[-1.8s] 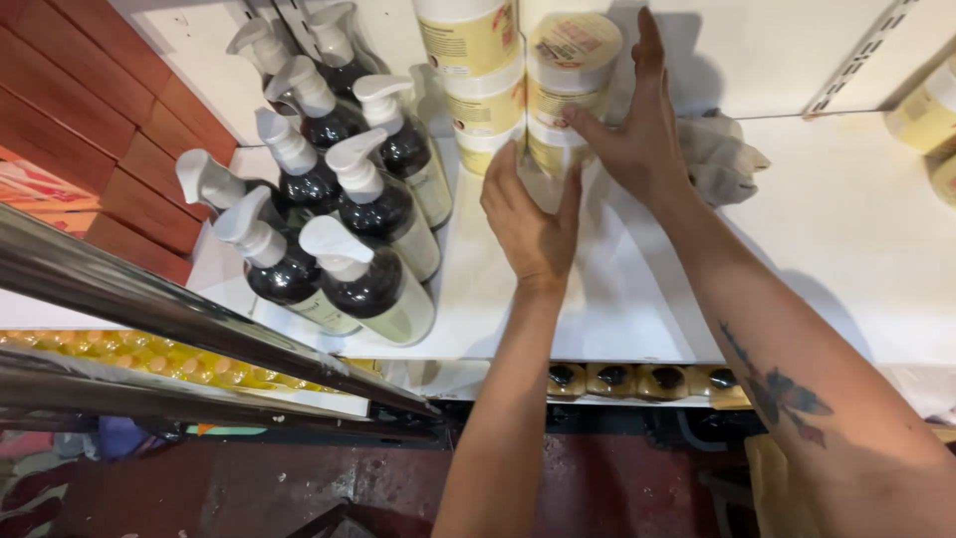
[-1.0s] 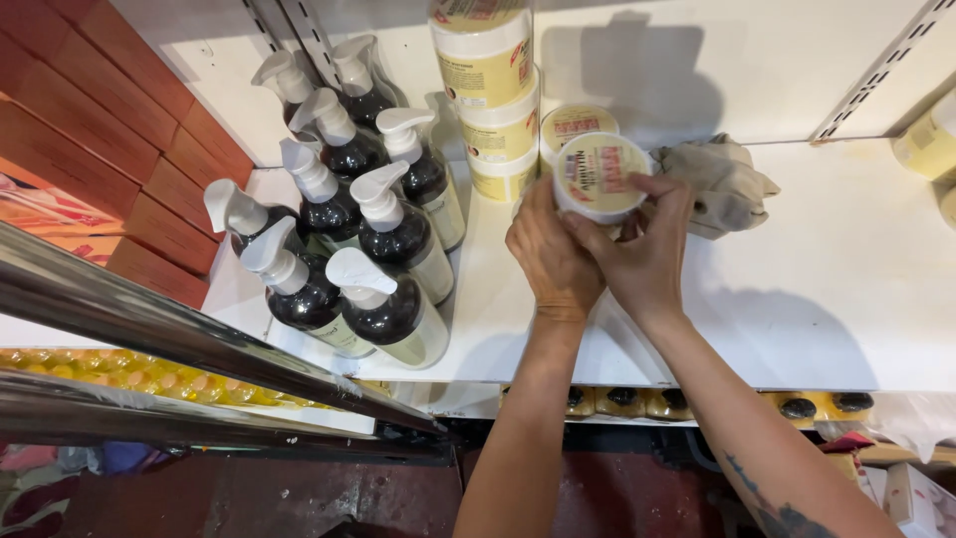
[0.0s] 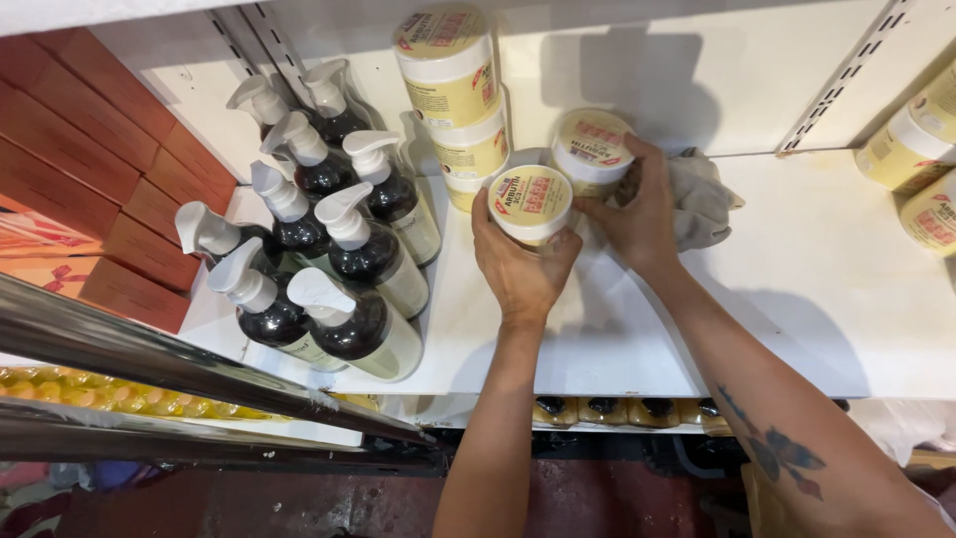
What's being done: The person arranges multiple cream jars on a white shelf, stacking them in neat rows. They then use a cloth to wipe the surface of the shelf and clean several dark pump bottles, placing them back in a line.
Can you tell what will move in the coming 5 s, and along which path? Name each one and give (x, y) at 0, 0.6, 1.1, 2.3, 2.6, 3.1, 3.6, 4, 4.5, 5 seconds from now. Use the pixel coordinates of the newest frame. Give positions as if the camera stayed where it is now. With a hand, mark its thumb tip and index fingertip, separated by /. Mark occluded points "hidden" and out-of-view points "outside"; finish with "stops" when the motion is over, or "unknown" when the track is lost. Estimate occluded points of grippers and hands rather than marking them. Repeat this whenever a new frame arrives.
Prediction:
yellow cream jar with white lid: (529, 208) (558, 212) outside outside outside outside outside outside outside outside
yellow cream jar with white lid: (592, 151) (872, 152) outside outside outside outside outside outside outside outside
left hand: (564, 231)/(479, 187) (596, 242)/(518, 193) outside outside outside outside outside outside outside (851, 195)/(795, 108)
right hand: (576, 206)/(621, 145) (808, 232)/outside outside outside outside outside outside outside outside outside

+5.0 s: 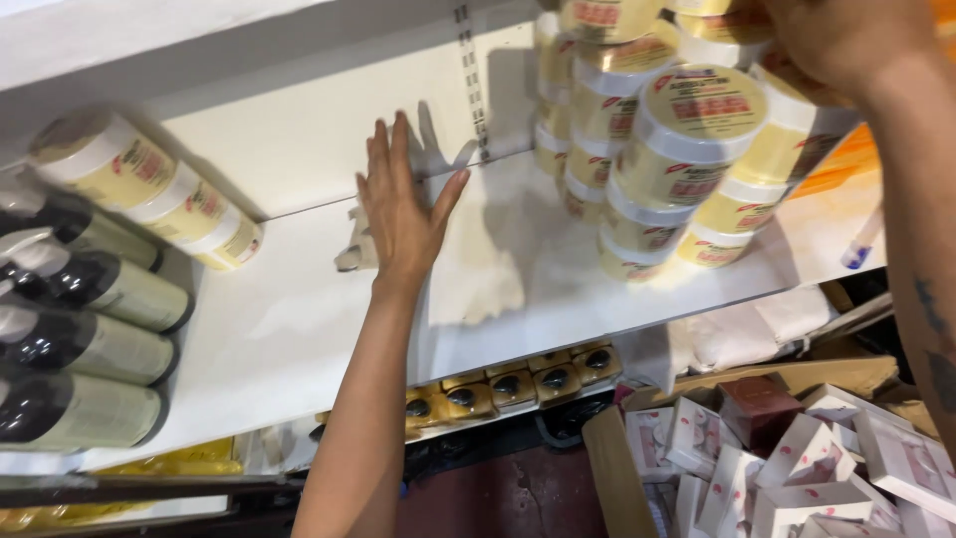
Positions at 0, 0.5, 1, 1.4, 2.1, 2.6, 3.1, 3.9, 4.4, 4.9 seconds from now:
yellow cream jar with white lid: (102, 160) (102, 160) (102, 160) (130, 177) (273, 191) (287, 199) (309, 219) (747, 97) (815, 28) (814, 8)
yellow cream jar with white lid: (179, 206) (179, 206) (179, 206) (179, 226) (174, 200) (162, 200) (161, 202) (441, 166) (651, 48) (683, 20)
left hand: (470, 173)/(397, 115) (268, 254)/(197, 241) (220, 233)/(129, 237) (210, 235)/(132, 232) (203, 225)/(121, 228) (197, 227)/(118, 229) (206, 234)/(111, 234) (474, 238)/(371, 187) (681, 109)/(570, 53) (743, 67)/outside
right hand: outside/(745, 21) (382, 194)/(382, 151) (187, 265)/(188, 198) (99, 210)/(126, 149) (258, 235)/(282, 184) (270, 242)/(297, 191) (292, 268)/(328, 221) (712, 178)/(848, 90) (783, 78)/outside (763, 55)/outside

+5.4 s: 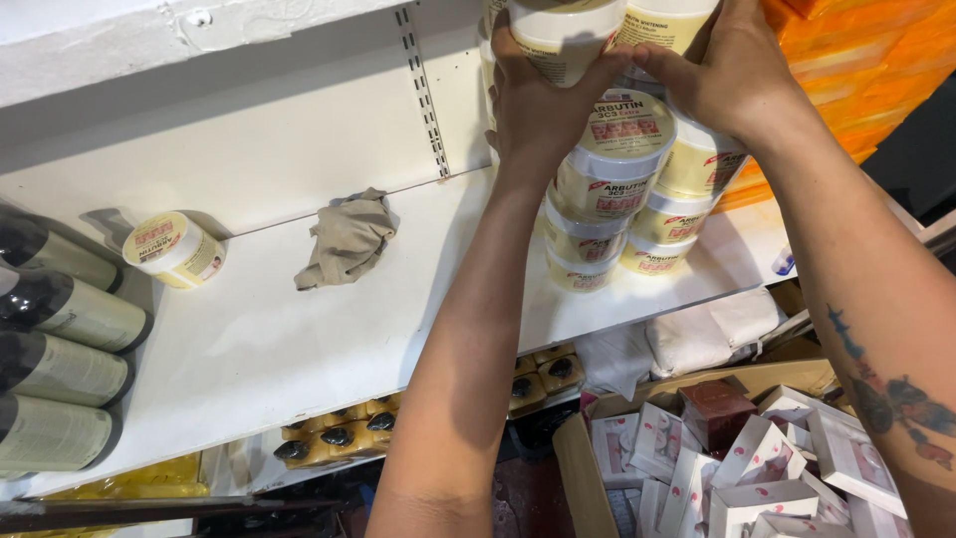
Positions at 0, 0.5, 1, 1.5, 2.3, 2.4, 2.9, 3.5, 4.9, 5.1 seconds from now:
yellow cream jar with white lid: (568, 36) (546, 85) stops
yellow cream jar with white lid: (175, 250) (175, 250) (175, 250) (170, 249) (226, 253) (230, 251) (323, 234) (668, 129) (665, 107) (665, 107)
left hand: (627, 60)/(501, 8) (449, 165)/(360, 120) (241, 283)/(172, 270) (203, 264)/(124, 271) (162, 263)/(188, 272) (162, 266)/(190, 271) (279, 279)/(262, 247) (610, 221)/(542, 143) (611, 286)/(529, 234) (593, 295)/(513, 248)
right hand: (641, 56)/outside (662, 77)/(713, 7) (336, 275)/(329, 222) (214, 311)/(208, 259) (232, 298)/(240, 223) (233, 300)/(243, 226) (316, 304)/(346, 217) (647, 198)/(750, 111) (688, 216)/(757, 171) (667, 248)/(736, 206)

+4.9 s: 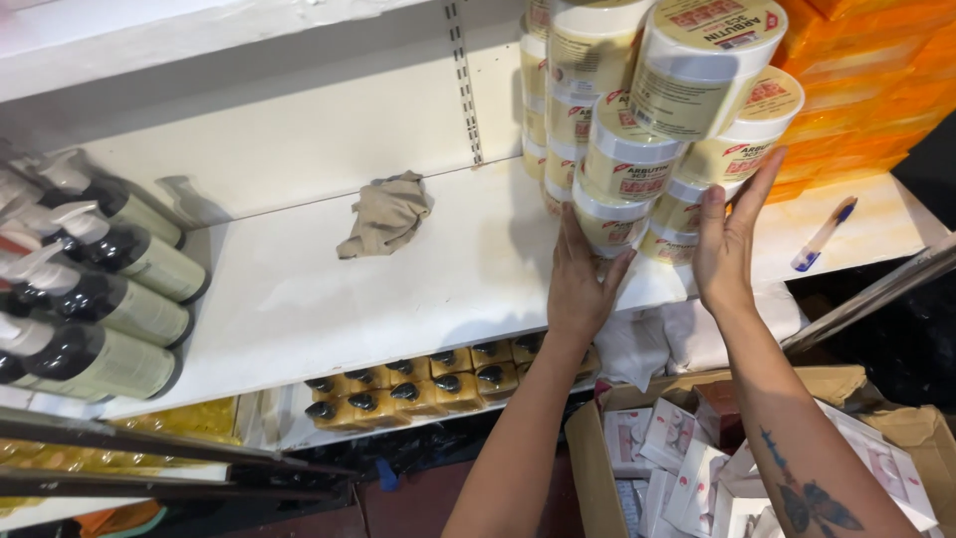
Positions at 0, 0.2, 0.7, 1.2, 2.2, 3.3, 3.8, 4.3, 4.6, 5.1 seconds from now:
dark pump bottle with pale green label: (97, 363) (97, 363) (97, 363) (97, 363) (101, 372) (301, 346) (414, 320) (410, 320) (389, 310) (389, 310)
left hand: (633, 256)/(560, 204) (615, 265)/(544, 216) (467, 346)/(402, 306) (324, 411)/(254, 391) (201, 370)/(116, 361) (375, 344)/(333, 315) (461, 332)/(421, 288) (359, 339)/(318, 312) (261, 347)/(204, 333) (184, 351)/(59, 378)
right hand: (711, 189)/(780, 152) (689, 220)/(757, 183) (536, 332)/(571, 282) (379, 384)/(405, 327) (259, 393)/(284, 337) (344, 353)/(388, 287) (444, 321)/(485, 264) (453, 313)/(494, 263) (444, 334)/(497, 296) (362, 346)/(397, 303)

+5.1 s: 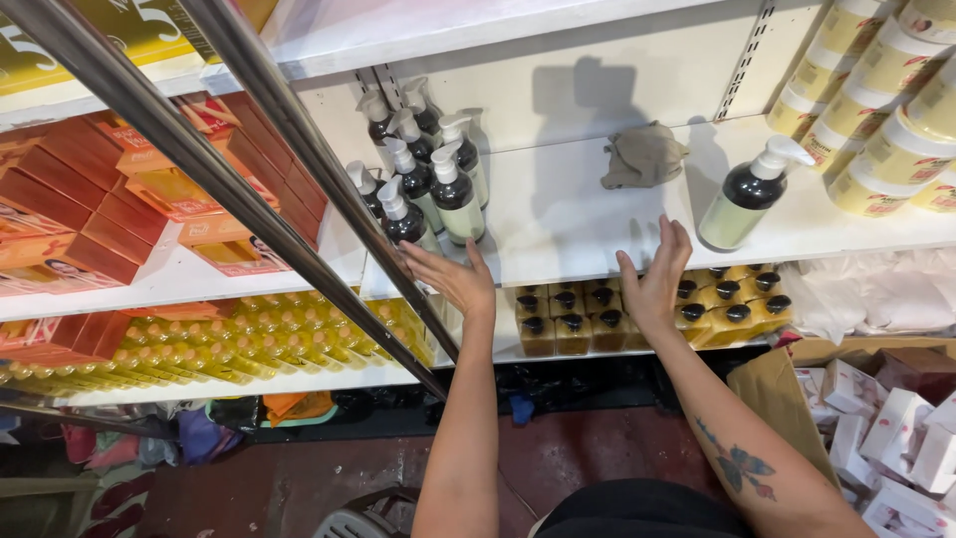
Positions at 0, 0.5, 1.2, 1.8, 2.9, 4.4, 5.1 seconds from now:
dark pump bottle with pale green label: (742, 202) (742, 202) (742, 202) (742, 202) (720, 207) (661, 306) (658, 302)
dark pump bottle with pale green label: (405, 226) (435, 219) (516, 221) (528, 226) stops
crumpled grey-beige cloth: (644, 155) (644, 155) (624, 153) (595, 223) (839, 335) (692, 295) (726, 381)
left hand: (468, 241)/(398, 243) (463, 235)/(406, 229) (540, 230)/(485, 219) (561, 258)/(531, 255) (730, 231)/(672, 193) (626, 288)/(659, 289) (610, 287)/(666, 287)
right hand: (621, 254)/(669, 217) (601, 261)/(634, 221) (628, 204)/(629, 160) (602, 260)/(605, 256) (876, 332)/(849, 320) (679, 315)/(686, 260) (714, 383)/(698, 343)

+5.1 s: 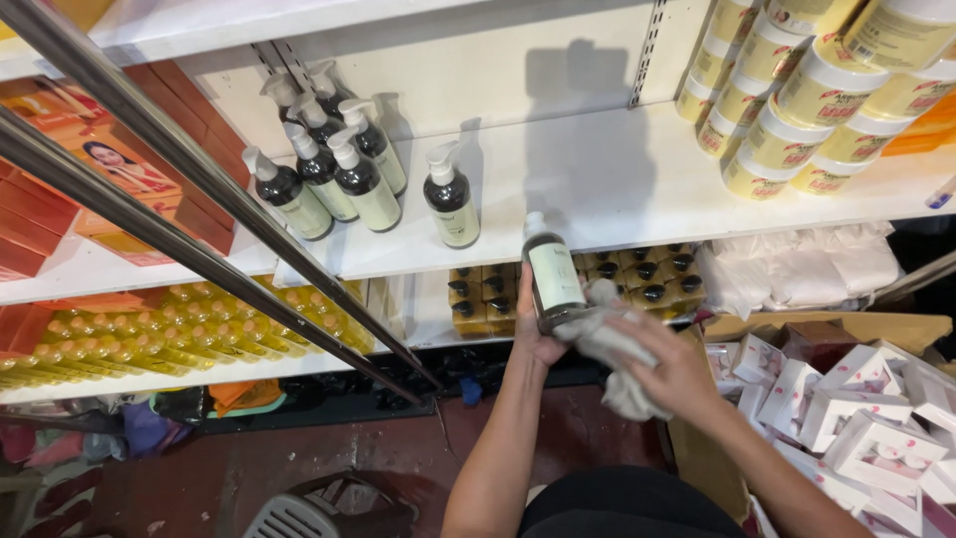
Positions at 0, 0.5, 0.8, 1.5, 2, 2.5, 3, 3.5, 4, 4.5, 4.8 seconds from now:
dark pump bottle with pale green label: (553, 278) (578, 283) (579, 308) (569, 271) (574, 279) (572, 264) (565, 263) (559, 261) (575, 266) (572, 273) (577, 263)
crumpled grey-beige cloth: (615, 351) (617, 255) (561, 261) (619, 284) (578, 254) (587, 323) (540, 235) (592, 244) (576, 274) (635, 309) (566, 240)
left hand: (521, 266)/(575, 264) (547, 267)/(594, 269) (549, 274)/(583, 274) (542, 256)/(588, 256) (553, 254)/(586, 256) (543, 260)/(598, 260) (557, 237)/(596, 232) (536, 248)/(578, 243) (543, 257)/(580, 253) (547, 255)/(592, 261) (554, 266)/(592, 264)
right hand: (615, 354)/(601, 317) (611, 253)/(615, 210) (546, 283)/(553, 240) (615, 281)/(608, 247) (553, 259)/(566, 213) (573, 335)/(568, 303) (543, 253)/(555, 195) (581, 208)/(579, 195) (571, 267)/(591, 228) (630, 296)/(627, 264) (558, 248)/(569, 205)

